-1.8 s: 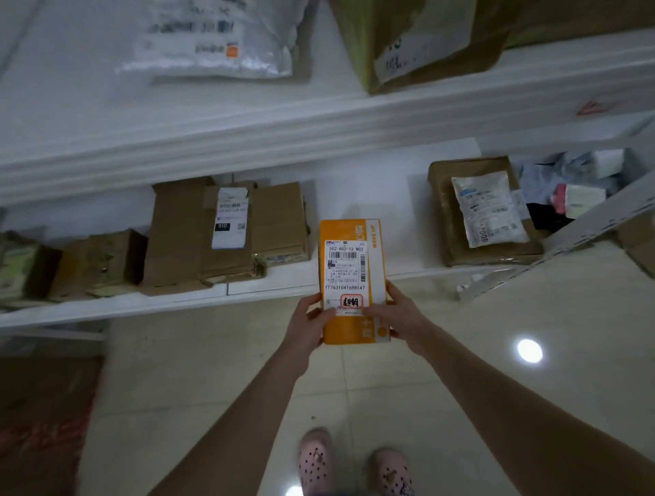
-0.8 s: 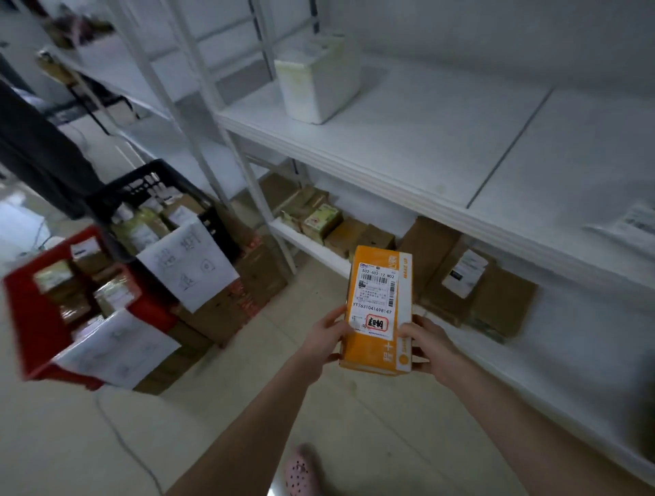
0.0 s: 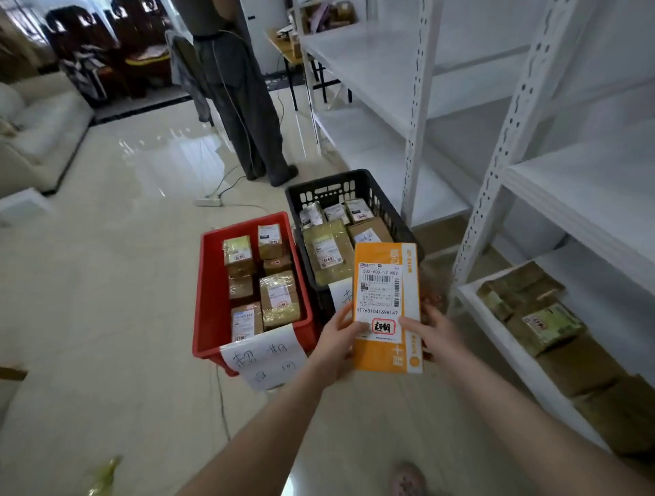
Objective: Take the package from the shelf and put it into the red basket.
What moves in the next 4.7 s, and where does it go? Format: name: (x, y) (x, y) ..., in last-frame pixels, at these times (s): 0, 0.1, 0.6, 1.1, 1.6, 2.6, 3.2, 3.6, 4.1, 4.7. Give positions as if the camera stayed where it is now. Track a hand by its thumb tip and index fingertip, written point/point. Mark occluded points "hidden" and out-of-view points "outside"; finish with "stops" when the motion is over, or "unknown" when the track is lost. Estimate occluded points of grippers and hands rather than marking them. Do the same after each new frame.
orange and white box: (387, 307) (356, 282) (263, 270) (275, 285) (272, 276) hidden hidden hidden hidden hidden
left hand: (369, 327)/(359, 301) (342, 302)/(332, 280) (252, 285)/(250, 274) (269, 298)/(269, 287) (274, 302)/(268, 281) outside outside outside outside outside
right hand: (398, 318)/(409, 304) (367, 289)/(377, 276) (270, 274)/(278, 264) (284, 297)/(295, 284) (285, 297)/(291, 284) outside outside outside outside outside

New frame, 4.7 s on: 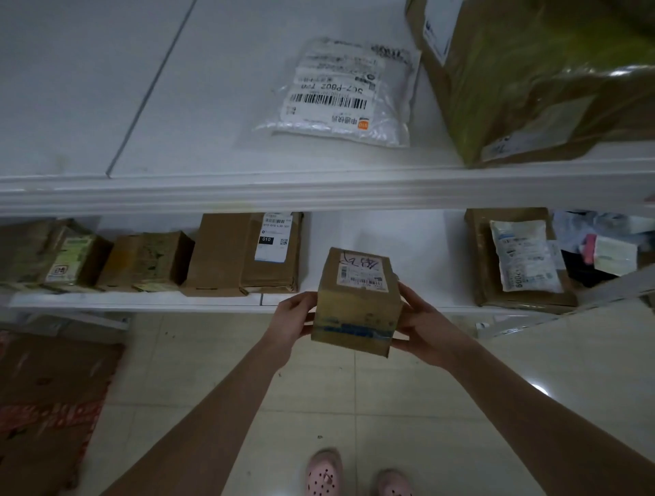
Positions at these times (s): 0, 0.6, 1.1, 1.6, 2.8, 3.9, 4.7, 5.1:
brown box with blue handwriting: (357, 300) (364, 303) (398, 267) (417, 254) stops
medium brown box with torn white label: (272, 251) (272, 251) (272, 251) (272, 251) (349, 257) stops
long flat cardboard box: (217, 254) (217, 254) (217, 254) (217, 254) (217, 254) (216, 241) (233, 291) (220, 282)
left hand: (314, 293)/(328, 297) (341, 309)/(342, 309) (386, 284)/(385, 273) (370, 292)/(369, 272) (315, 298)/(322, 274) (217, 280)/(199, 252) (216, 297)/(213, 278) (167, 267)/(187, 280)
right hand: (389, 328)/(382, 280) (391, 305)/(384, 291) (415, 290)/(422, 282) (414, 278)/(432, 259) (358, 299)/(368, 278) (216, 281)/(241, 262) (244, 294)/(277, 283) (239, 299)/(257, 283)

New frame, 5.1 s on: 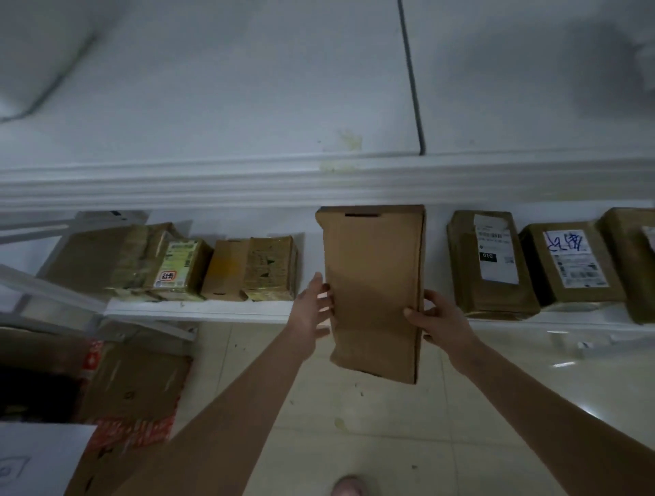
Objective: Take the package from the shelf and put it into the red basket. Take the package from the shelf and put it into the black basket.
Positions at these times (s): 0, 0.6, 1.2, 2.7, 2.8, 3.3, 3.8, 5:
long flat cardboard box: (374, 291) (379, 324) (397, 346) outside outside outside outside outside
left hand: (320, 274)/(332, 289) (338, 330)/(343, 318) (338, 318)/(320, 251) outside outside outside outside outside
right hand: (401, 311)/(410, 293) (437, 316)/(437, 285) (411, 345)/(409, 284) outside outside outside outside outside

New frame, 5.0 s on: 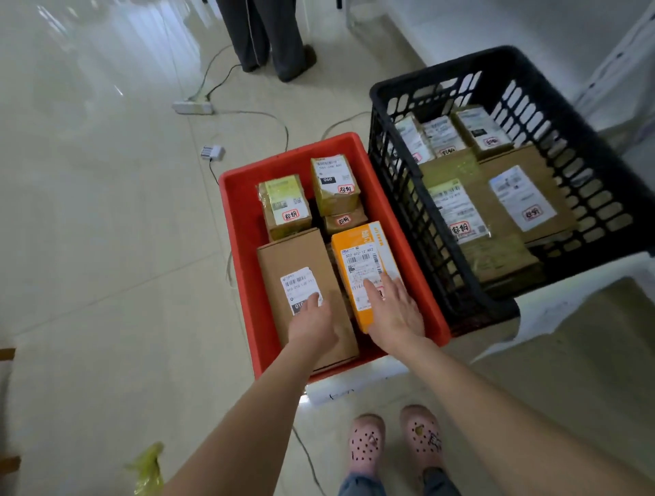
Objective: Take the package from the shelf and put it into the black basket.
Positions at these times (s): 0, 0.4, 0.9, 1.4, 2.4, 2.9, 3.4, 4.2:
left hand: (328, 332)/(325, 293) (425, 290)/(440, 233) outside outside outside outside outside outside
right hand: (375, 318)/(367, 273) (447, 309)/(468, 255) outside outside outside outside outside outside

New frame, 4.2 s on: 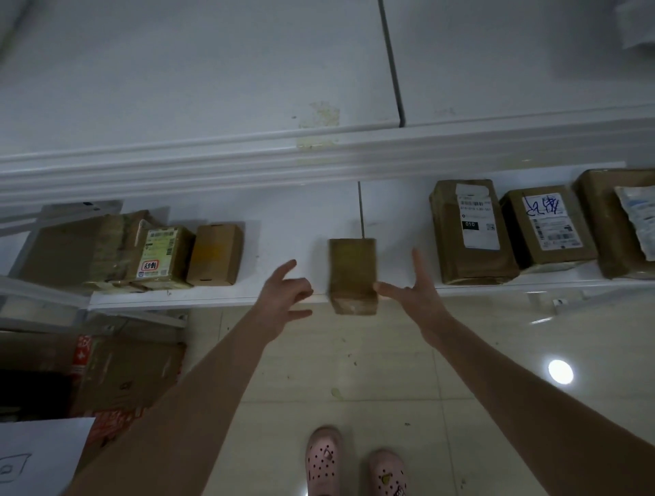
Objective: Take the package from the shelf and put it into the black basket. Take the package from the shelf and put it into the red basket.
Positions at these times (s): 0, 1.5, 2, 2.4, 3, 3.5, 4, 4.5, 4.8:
small taped box with white label and red stamp: (353, 275) (322, 288) (297, 313) (205, 357) outside outside outside outside outside
left hand: (313, 286)/(300, 265) (302, 310)/(286, 272) (277, 357)/(250, 300) (167, 421)/(136, 360) outside outside outside outside outside
right hand: (372, 287)/(403, 253) (339, 307)/(339, 274) (325, 341)/(325, 280) (224, 380)/(232, 331) outside outside outside outside outside

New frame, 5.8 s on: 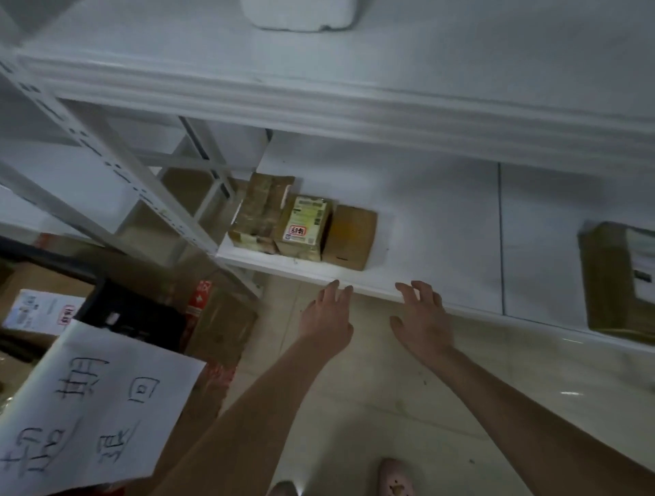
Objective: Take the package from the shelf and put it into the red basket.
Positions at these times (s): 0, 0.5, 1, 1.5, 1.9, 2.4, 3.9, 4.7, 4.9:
small brown box with orange tape patch: (350, 236) (351, 234) (365, 240) (408, 264) (455, 282) (469, 277) (464, 258) stops
small box with yellow-green label: (304, 226) (304, 226) (304, 226) (304, 226) (304, 226) (304, 226) (307, 224) (376, 277) (381, 270)
left hand: (342, 318)/(348, 279) (352, 269)/(351, 240) (358, 248)/(351, 222) (383, 270)/(383, 249) (415, 255)/(432, 266) (448, 285)/(440, 267) (296, 238)/(280, 218) (357, 289)/(359, 278) (359, 293)/(358, 270)
right hand: (394, 314)/(400, 280) (381, 272)/(383, 252) (388, 259)/(399, 251) (423, 290)/(424, 274) (500, 294)/(492, 269) (492, 304)/(489, 298) (321, 253)/(329, 235) (383, 303)/(388, 279) (391, 302)/(397, 268)

